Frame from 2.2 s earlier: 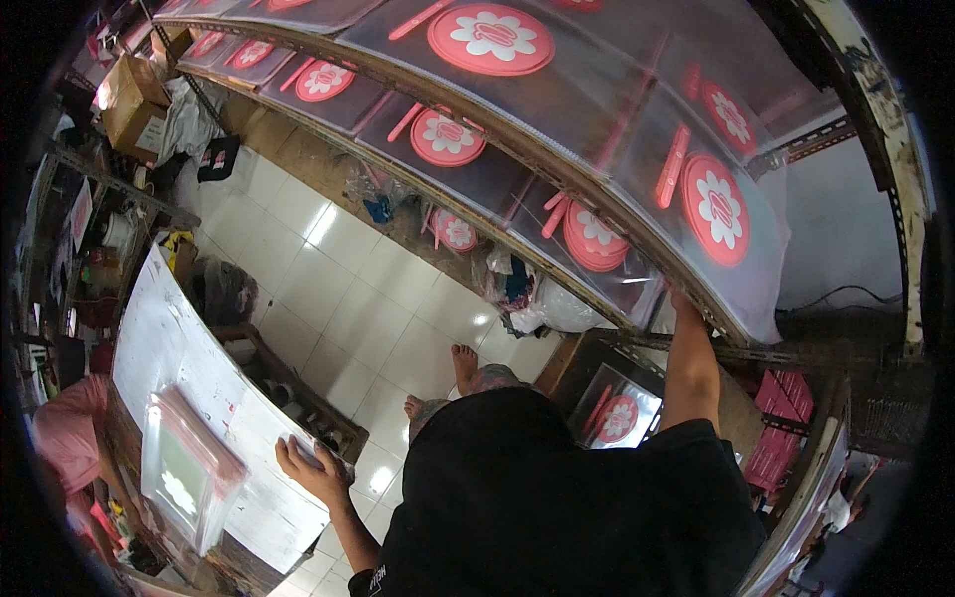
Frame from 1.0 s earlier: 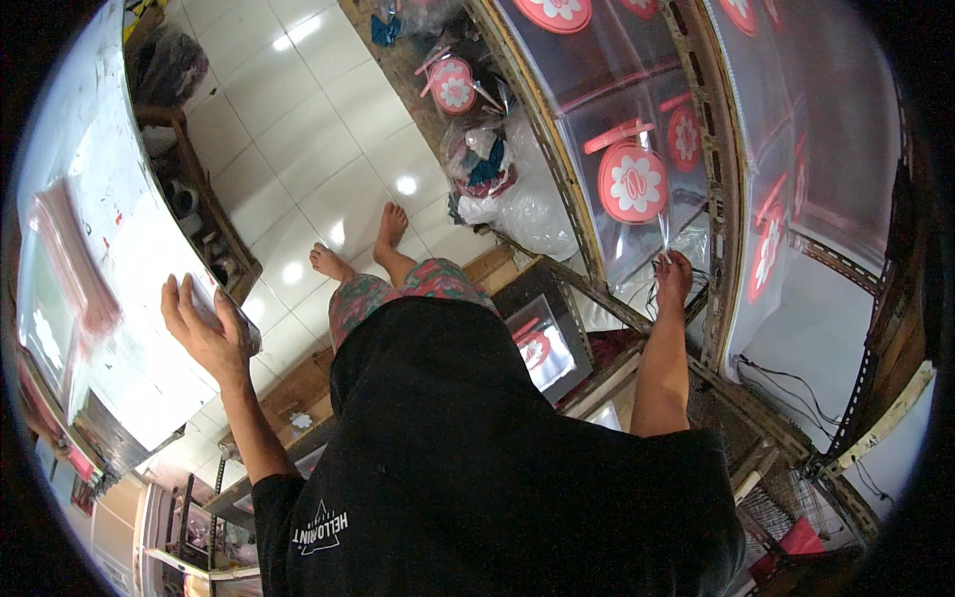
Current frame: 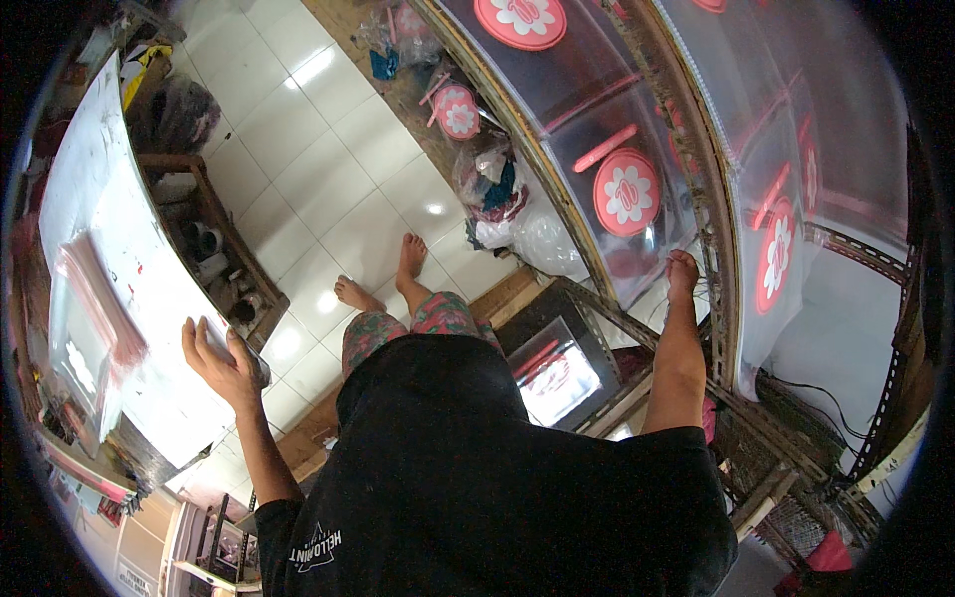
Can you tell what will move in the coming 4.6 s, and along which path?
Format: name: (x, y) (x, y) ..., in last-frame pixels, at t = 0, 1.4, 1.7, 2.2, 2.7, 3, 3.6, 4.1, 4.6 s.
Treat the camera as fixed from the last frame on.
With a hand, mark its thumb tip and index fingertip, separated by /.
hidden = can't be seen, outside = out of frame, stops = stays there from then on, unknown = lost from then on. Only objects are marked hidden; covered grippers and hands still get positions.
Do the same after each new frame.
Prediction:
clear plastic bag with pink flower logo: hidden (89, 365) (108, 373) (176, 366) hidden (717, 574) (705, 509) (702, 507) (704, 526)
left hand: (224, 333)/(200, 319) (126, 416)/(102, 409) (131, 420)/(117, 408) (272, 465)/(256, 443) (325, 495)/(326, 491) (355, 383)/(362, 371) (388, 357)/(390, 344) (380, 343)/(383, 330) (371, 353)/(373, 342)
right hand: (672, 258)/(673, 249) (393, 244)/(390, 234) (317, 327)/(315, 303) (231, 399)/(214, 374) outside (740, 590)/(753, 582) (720, 536)/(723, 529) (716, 533)/(718, 531) (728, 543)/(731, 539)

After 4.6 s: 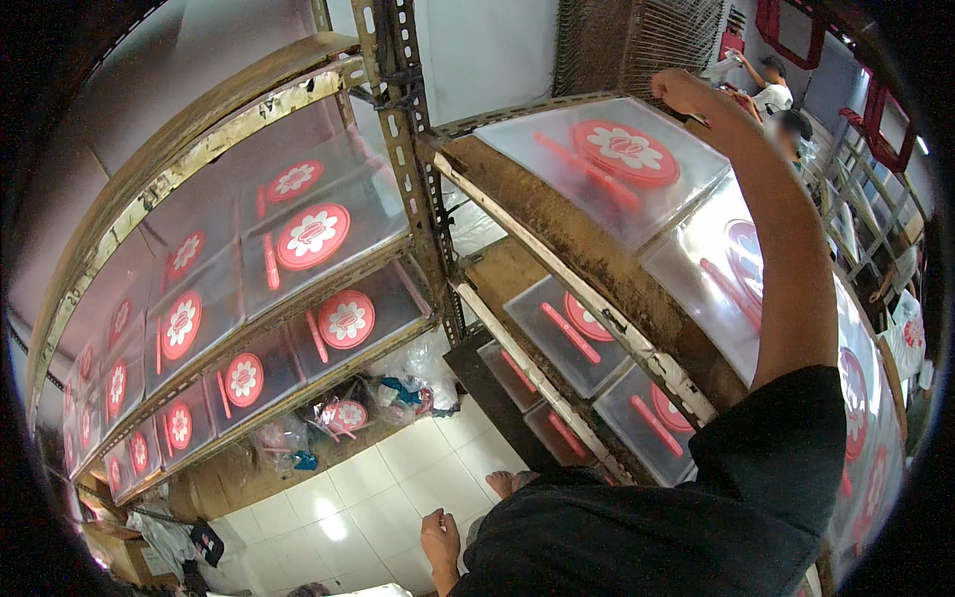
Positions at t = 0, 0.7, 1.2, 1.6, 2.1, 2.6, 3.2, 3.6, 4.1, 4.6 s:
clear plastic bag with pink flower logo: hidden hidden hidden hidden hidden hidden outside outside outside (714, 211)
left hand: (447, 517)/(441, 513) outside outside outside outside outside outside outside outside outside
right hand: (659, 94)/(655, 93) outside (477, 503)/(482, 506) (512, 541)/(508, 539) (524, 536)/(520, 532) (524, 543)/(523, 540) outside outside (677, 165)/(609, 72) (772, 174)/(774, 184)

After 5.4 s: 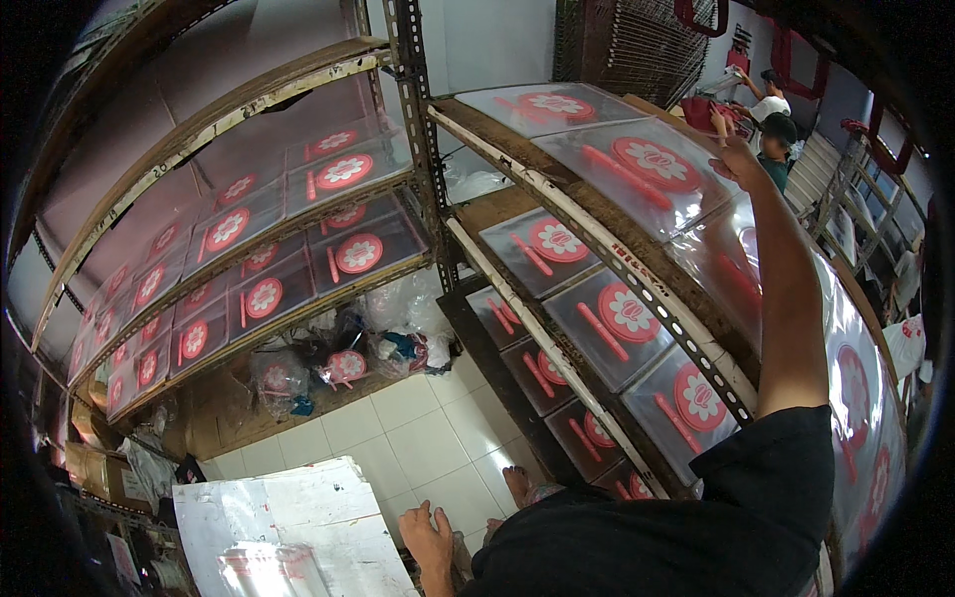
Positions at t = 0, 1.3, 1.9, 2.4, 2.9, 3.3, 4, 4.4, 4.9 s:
left hand: (440, 513)/(428, 504) (444, 526)/(433, 519) (446, 553)/(428, 549) outside outside outside outside (435, 561)/(421, 562) (453, 540)/(440, 540)
right hand: (716, 143)/(718, 135) (718, 157)/(720, 155) (385, 108)/(369, 99) (471, 461)/(471, 461) (509, 456)/(507, 452) (472, 492)/(466, 489) (488, 497)/(482, 497) (471, 565)/(447, 562) (458, 551)/(429, 536)

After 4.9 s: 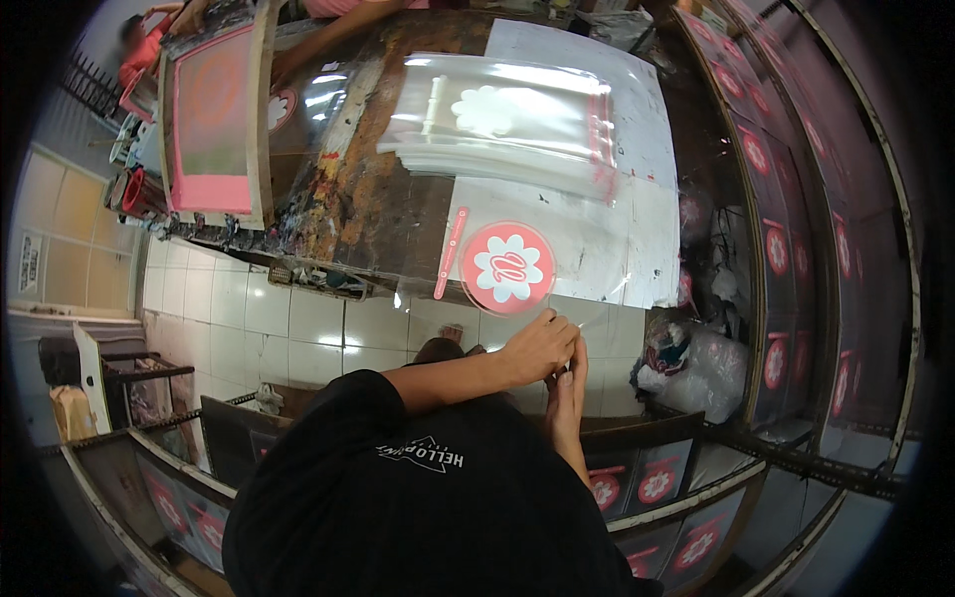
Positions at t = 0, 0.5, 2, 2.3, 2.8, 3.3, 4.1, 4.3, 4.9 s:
clear plastic bag with pink flower logo: (509, 267) (554, 295) outside outside outside outside hidden hidden hidden
clear plastic bag with pink flower logo: hidden hidden hidden hidden hidden hidden (405, 122) (403, 117) (406, 179)
left hand: (563, 357)/(568, 344) (553, 399)/(570, 383) (481, 287)/(497, 259) (480, 285)/(494, 259) (479, 281)/(494, 256) (479, 277)/(498, 258) (450, 251)/(464, 214) (435, 168)/(451, 134) (446, 239)/(459, 229)
right hand: (570, 371)/(580, 338) (601, 367)/(618, 356) outside outside outside outside unknown

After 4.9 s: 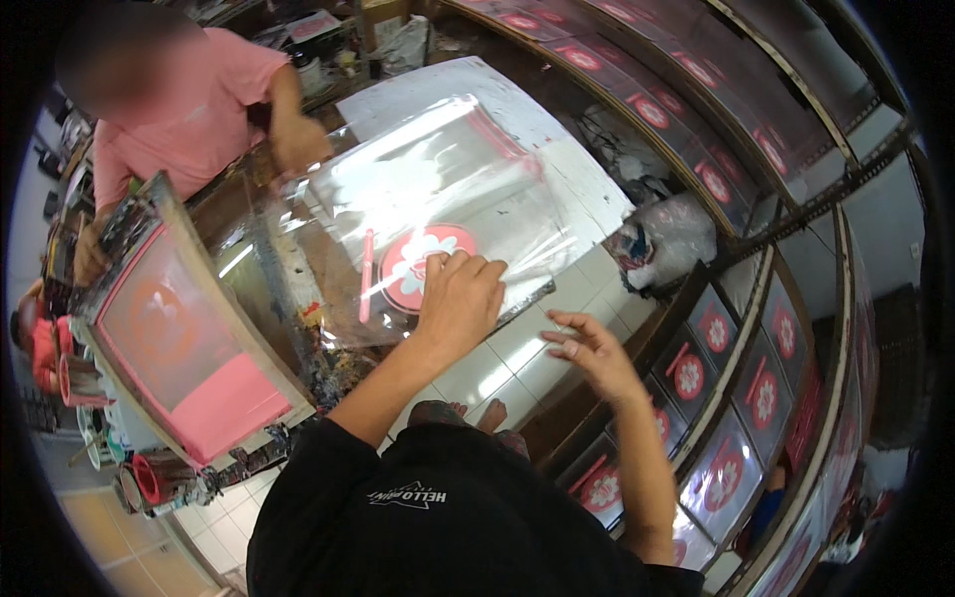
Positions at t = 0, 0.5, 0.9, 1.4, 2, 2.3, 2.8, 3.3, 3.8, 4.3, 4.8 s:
clear plastic bag with pink flower logo: (431, 266) (553, 344) (673, 341) (856, 346) (821, 553) (783, 567) (783, 568) (780, 571) outside stops
left hand: (492, 285)/(495, 270) (600, 359)/(607, 344) (566, 421)/(576, 408) (499, 350)/(503, 338) (485, 319)/(488, 306) (481, 315)/(484, 303) (482, 316)/(485, 303) (481, 316)/(484, 303) (483, 317)/(485, 302) (477, 352)/(476, 324) (451, 361)/(439, 331)
right hand: (567, 346)/(557, 321) (627, 380)/(617, 360) (749, 328)/(748, 318) (907, 355)/(912, 337) unknown

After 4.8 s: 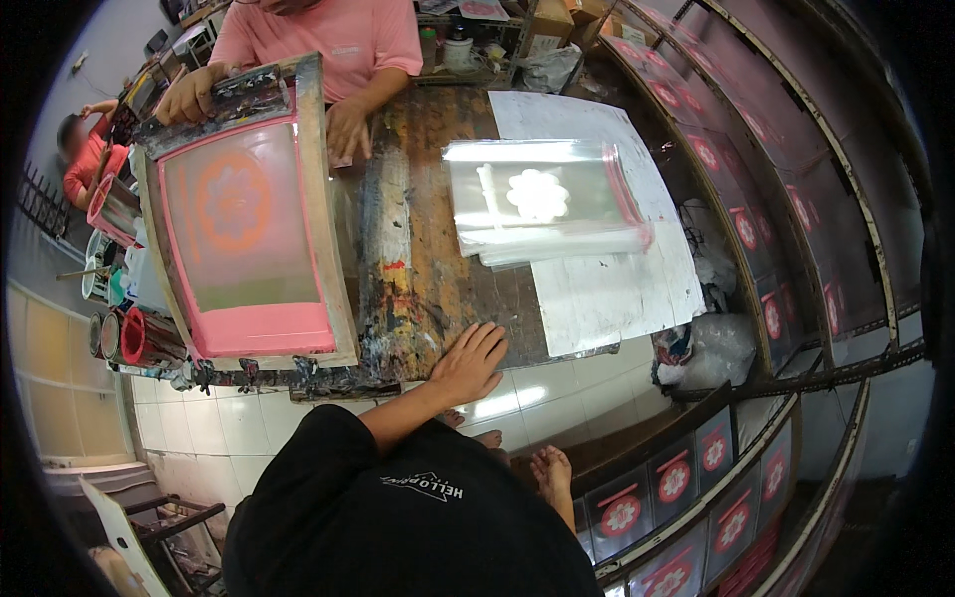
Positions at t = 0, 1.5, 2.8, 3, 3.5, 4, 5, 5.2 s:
clear plastic bag with pink flower logo: hidden (524, 360) hidden hidden outside outside hidden hidden
left hand: (500, 375)/(503, 343) (563, 443)/(584, 420) (411, 471)/(412, 464) (394, 447)/(392, 438) (388, 446)/(385, 439) (388, 443)/(388, 437) (393, 451)/(391, 443) (397, 461)/(395, 455)
right hand: (551, 446)/(550, 446) (584, 438)/(590, 422) unknown

